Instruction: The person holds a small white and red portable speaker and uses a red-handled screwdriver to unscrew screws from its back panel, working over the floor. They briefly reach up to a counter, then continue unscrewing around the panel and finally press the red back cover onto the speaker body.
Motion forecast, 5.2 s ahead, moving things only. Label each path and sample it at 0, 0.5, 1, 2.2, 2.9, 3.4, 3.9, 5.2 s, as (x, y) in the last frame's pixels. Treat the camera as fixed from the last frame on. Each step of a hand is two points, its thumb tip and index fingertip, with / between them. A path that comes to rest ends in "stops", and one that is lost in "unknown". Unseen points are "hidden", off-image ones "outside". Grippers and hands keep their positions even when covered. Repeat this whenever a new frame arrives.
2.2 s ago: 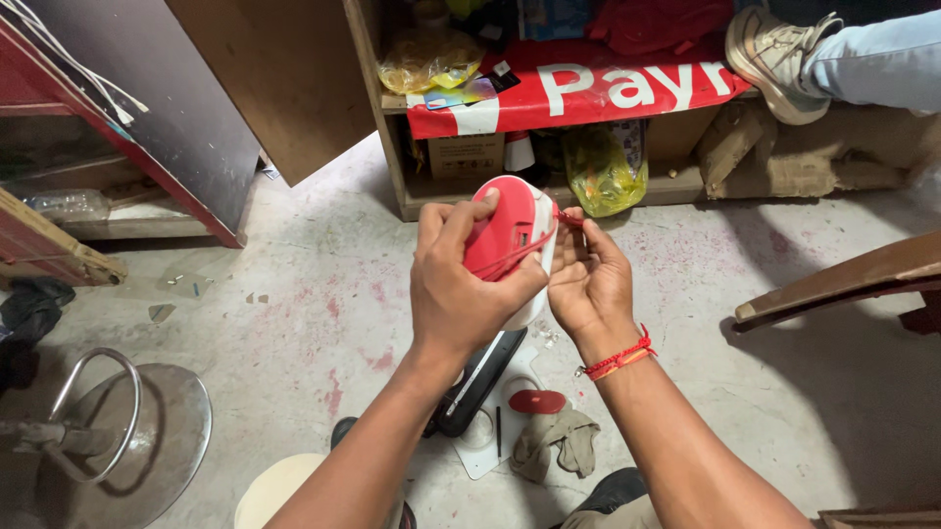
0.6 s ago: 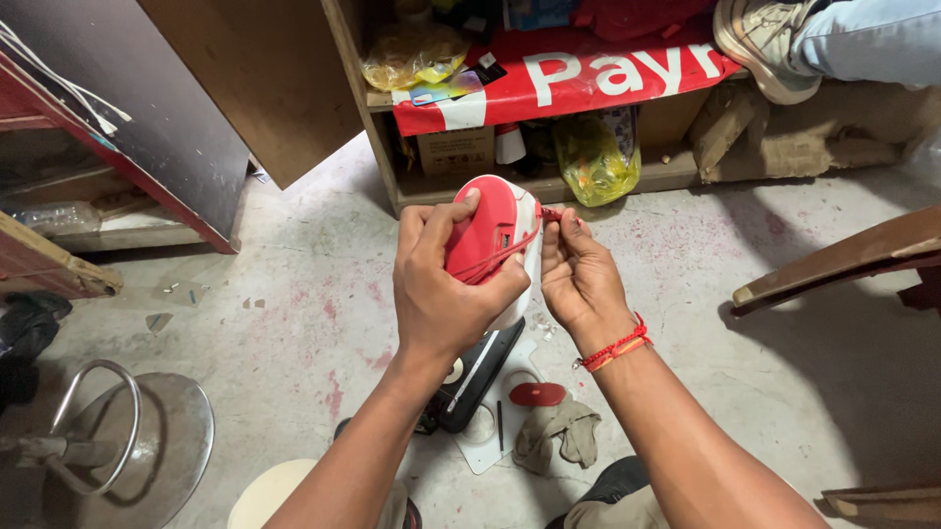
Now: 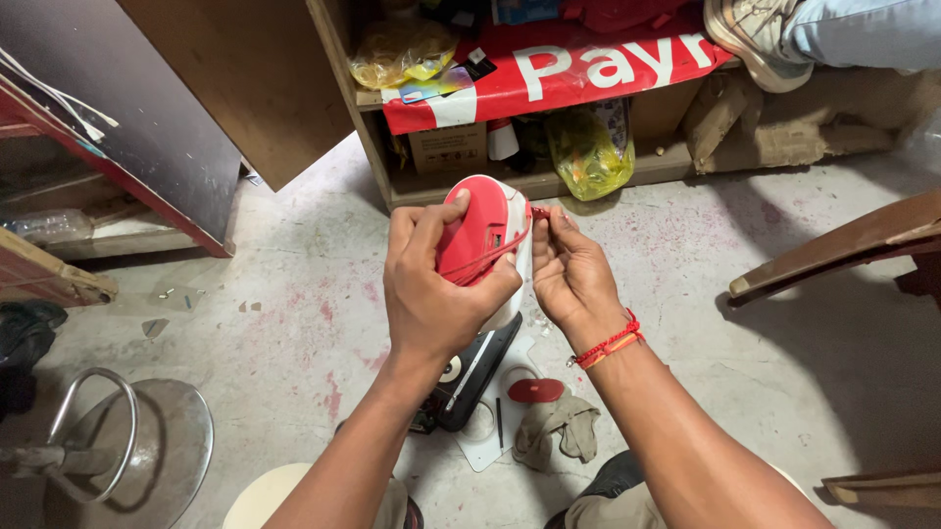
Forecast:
white and red portable speaker: (487, 247) (488, 247) (474, 247) (460, 245) (465, 245) (466, 245) (458, 243) (425, 238)
red-handled screwdriver: (541, 212) (542, 215) (549, 212) (504, 302) (486, 319) (483, 322) (480, 328) (493, 256)
left hand: (505, 261)/(463, 205) (505, 262)/(465, 206) (476, 243)/(450, 198) (404, 200)/(480, 197) (410, 203)/(478, 201) (412, 203)/(479, 204) (395, 206)/(471, 202) (376, 208)/(394, 189)
right hand: (559, 211)/(557, 212) (559, 211)/(555, 213) (572, 208)/(574, 210) (514, 313)/(563, 290) (485, 327)/(516, 313) (487, 324)/(507, 315) (470, 342)/(503, 329) (520, 249)/(550, 252)

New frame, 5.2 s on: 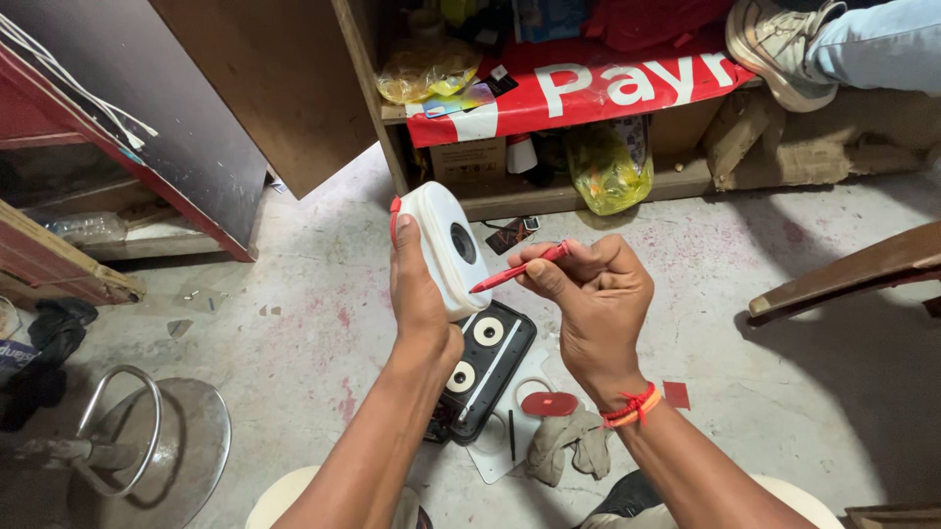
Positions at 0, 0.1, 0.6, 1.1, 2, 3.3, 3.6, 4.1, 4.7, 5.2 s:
white and red portable speaker: (447, 250) (445, 251) (434, 252) (458, 260) (452, 259) (424, 250) (436, 244) (422, 248) (425, 239) (427, 241)
red-handled screwdriver: (515, 270) (516, 269) (520, 269) (509, 269) (515, 275) (499, 282) (508, 283) (502, 282) (512, 272) (510, 281)
left hand: (402, 220)/(418, 202) (399, 222)/(405, 204) (405, 231)/(415, 227) (416, 221)/(461, 215) (407, 234)/(427, 220) (419, 226)/(392, 218) (444, 225)/(407, 209) (417, 224)/(392, 216) (428, 223)/(397, 206) (433, 228)/(396, 206)
right hand: (540, 264)/(571, 267) (543, 259)/(570, 264) (543, 252)/(572, 257) (540, 266)/(565, 258) (542, 258)/(571, 269) (539, 274)/(546, 268) (544, 268)/(552, 272) (544, 266)/(549, 267) (549, 265)/(562, 261) (544, 264)/(556, 268)

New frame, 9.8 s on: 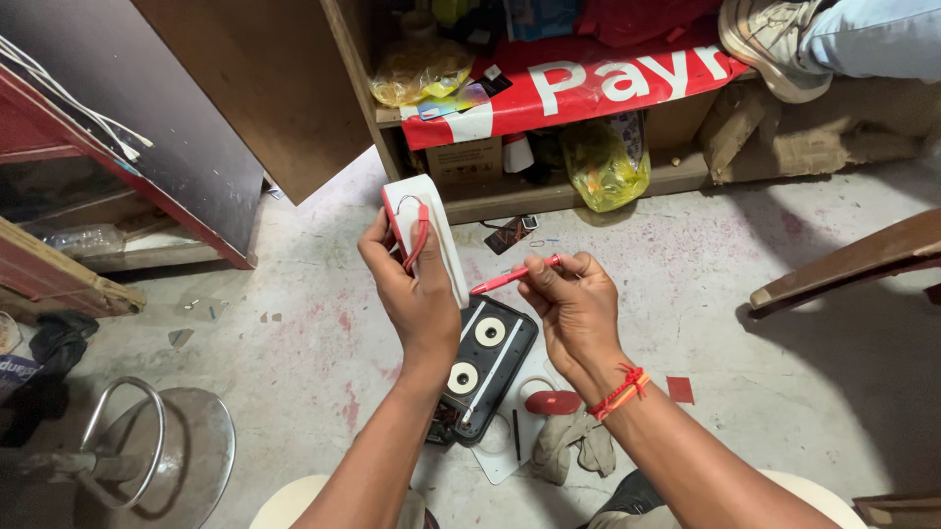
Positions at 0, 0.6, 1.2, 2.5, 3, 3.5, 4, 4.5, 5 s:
white and red portable speaker: (425, 242) (428, 241) (420, 242) (429, 238) (446, 248) (451, 253) (454, 254) (475, 256) (469, 252)
red-handled screwdriver: (510, 276) (511, 276) (509, 269) (555, 247) (556, 255) (555, 262) (554, 265) (552, 260) (553, 234)
left hand: (427, 227)/(398, 212) (429, 227)/(397, 210) (414, 225)/(392, 213) (376, 211)/(416, 191) (384, 210)/(464, 191) (392, 214)/(474, 198) (395, 215)/(476, 201) (437, 219)/(476, 205) (454, 232)/(452, 216)
right hand: (538, 259)/(561, 263) (540, 253)/(558, 259) (553, 261)/(564, 263) (602, 229)/(606, 229) (596, 229)/(600, 229) (594, 232)/(594, 229) (595, 232)/(597, 227) (597, 229)/(601, 226) (611, 222)/(621, 221)

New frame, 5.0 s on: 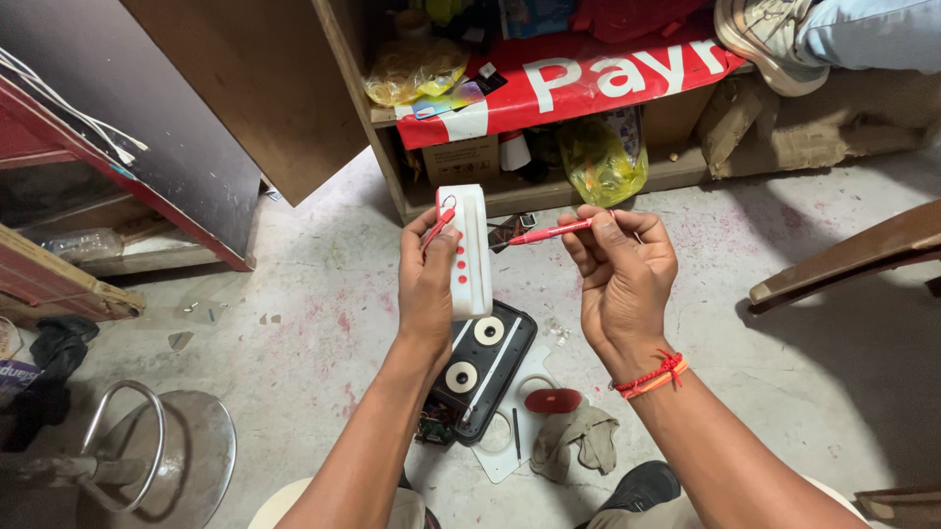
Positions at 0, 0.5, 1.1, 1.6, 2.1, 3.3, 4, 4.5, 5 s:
white and red portable speaker: (463, 251) (464, 249) (469, 251) (474, 249) (473, 247) (441, 261) (420, 258) (409, 255) (406, 255)
red-handled screwdriver: (547, 232) (556, 229) (546, 237) (543, 238) (548, 241) (540, 266) (539, 292) (518, 325) (494, 347)
left hand: (448, 232)/(446, 215) (448, 230)/(440, 212) (458, 235)/(447, 213) (464, 233)/(446, 212) (460, 228)/(440, 213) (429, 226)/(423, 222) (431, 224)/(385, 227) (427, 221)/(368, 225) (424, 222)/(362, 227)
right hand: (605, 220)/(616, 218) (615, 216)/(626, 217) (601, 220)/(610, 219) (601, 221)/(610, 220) (604, 220)/(612, 220) (527, 270)/(502, 254) (510, 297)/(491, 281) (483, 309)/(478, 272) (472, 316)/(464, 276)

